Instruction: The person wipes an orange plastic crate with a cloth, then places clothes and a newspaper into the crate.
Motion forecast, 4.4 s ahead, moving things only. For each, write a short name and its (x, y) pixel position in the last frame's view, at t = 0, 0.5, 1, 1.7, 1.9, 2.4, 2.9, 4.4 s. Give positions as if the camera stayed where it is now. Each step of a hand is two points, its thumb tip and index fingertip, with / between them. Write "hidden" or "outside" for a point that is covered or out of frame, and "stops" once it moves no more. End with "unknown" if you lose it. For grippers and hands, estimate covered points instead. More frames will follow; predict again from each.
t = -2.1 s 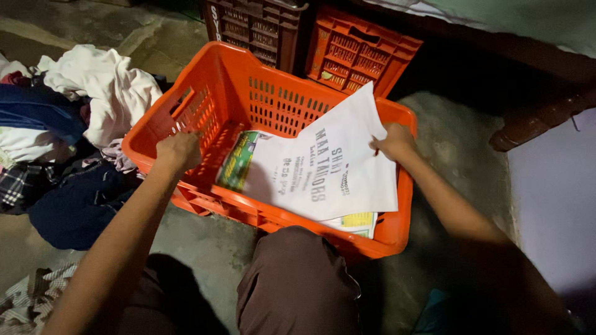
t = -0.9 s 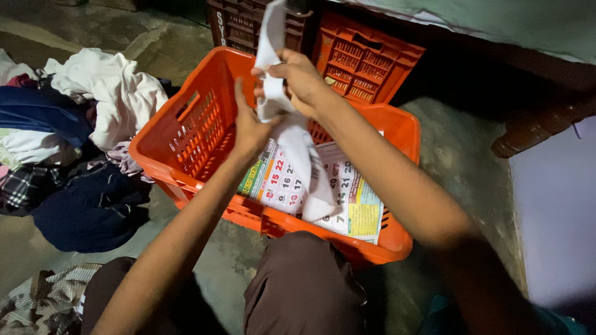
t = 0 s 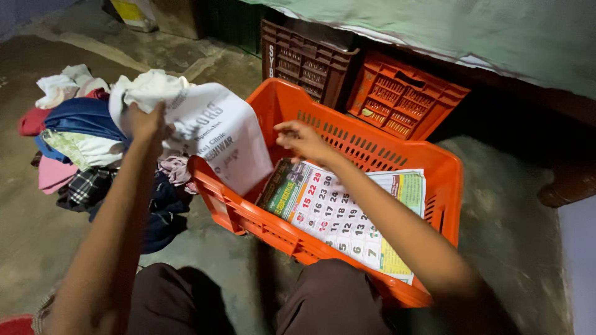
white printed tailor's bag: (210, 130) (214, 151) (214, 151) (214, 151) (214, 151) (214, 151) (214, 151) (233, 154)
printed calendar sheet: (340, 212) (343, 217) (336, 219) (333, 220) (330, 211) (319, 212) (318, 211) (306, 196)
left hand: (164, 104)/(142, 99) (270, 153)/(268, 137) (277, 172)/(276, 167) (272, 178)/(273, 173) (273, 178)/(272, 174) (276, 181)/(273, 177) (276, 178)/(277, 173) (199, 162)/(207, 145)
right hand: (281, 140)/(277, 130) (288, 168)/(284, 157) (334, 195)/(336, 176) (314, 202)/(308, 182) (282, 213)/(284, 189) (287, 198)/(288, 182) (366, 234)/(355, 203) (250, 145)/(258, 129)

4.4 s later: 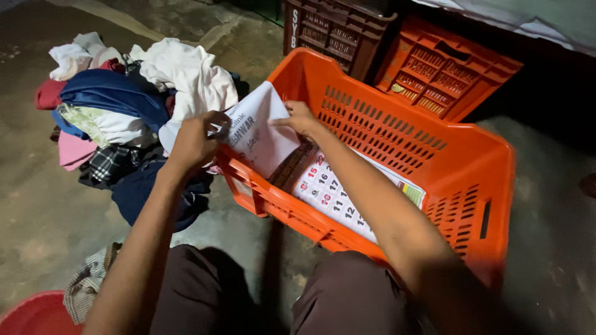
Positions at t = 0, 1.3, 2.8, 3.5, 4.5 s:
white printed tailor's bag: (251, 130) (435, 172) (341, 198) (337, 202) (341, 194)
left hand: (217, 139)/(224, 120) (374, 128)/(388, 108) (269, 152)/(268, 152) (293, 165)/(292, 162) (295, 171)/(293, 163)
right hand: (270, 120)/(277, 102) (464, 114)/(416, 81) (373, 241)/(356, 222) (397, 197)/(395, 186) (399, 181)/(391, 172)

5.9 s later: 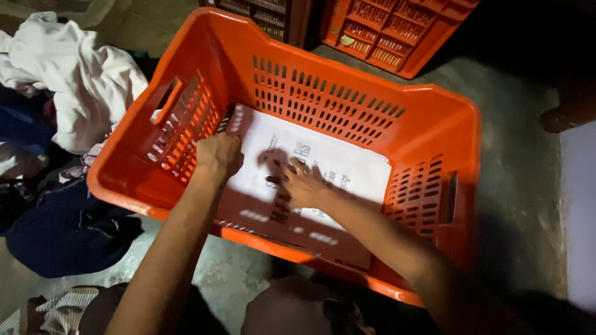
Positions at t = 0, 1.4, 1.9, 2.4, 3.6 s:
white printed tailor's bag: (298, 186) (269, 187) stops
dark navy garment: (67, 233) (67, 233) (79, 225) (101, 213) outside
left hand: (235, 154)/(232, 152) outside (41, 204)/(1, 231) (76, 217)/(64, 228) outside
right hand: (291, 210)/(287, 185) (65, 149)/(54, 141) (53, 212)/(46, 202) (90, 211)/(90, 192) outside

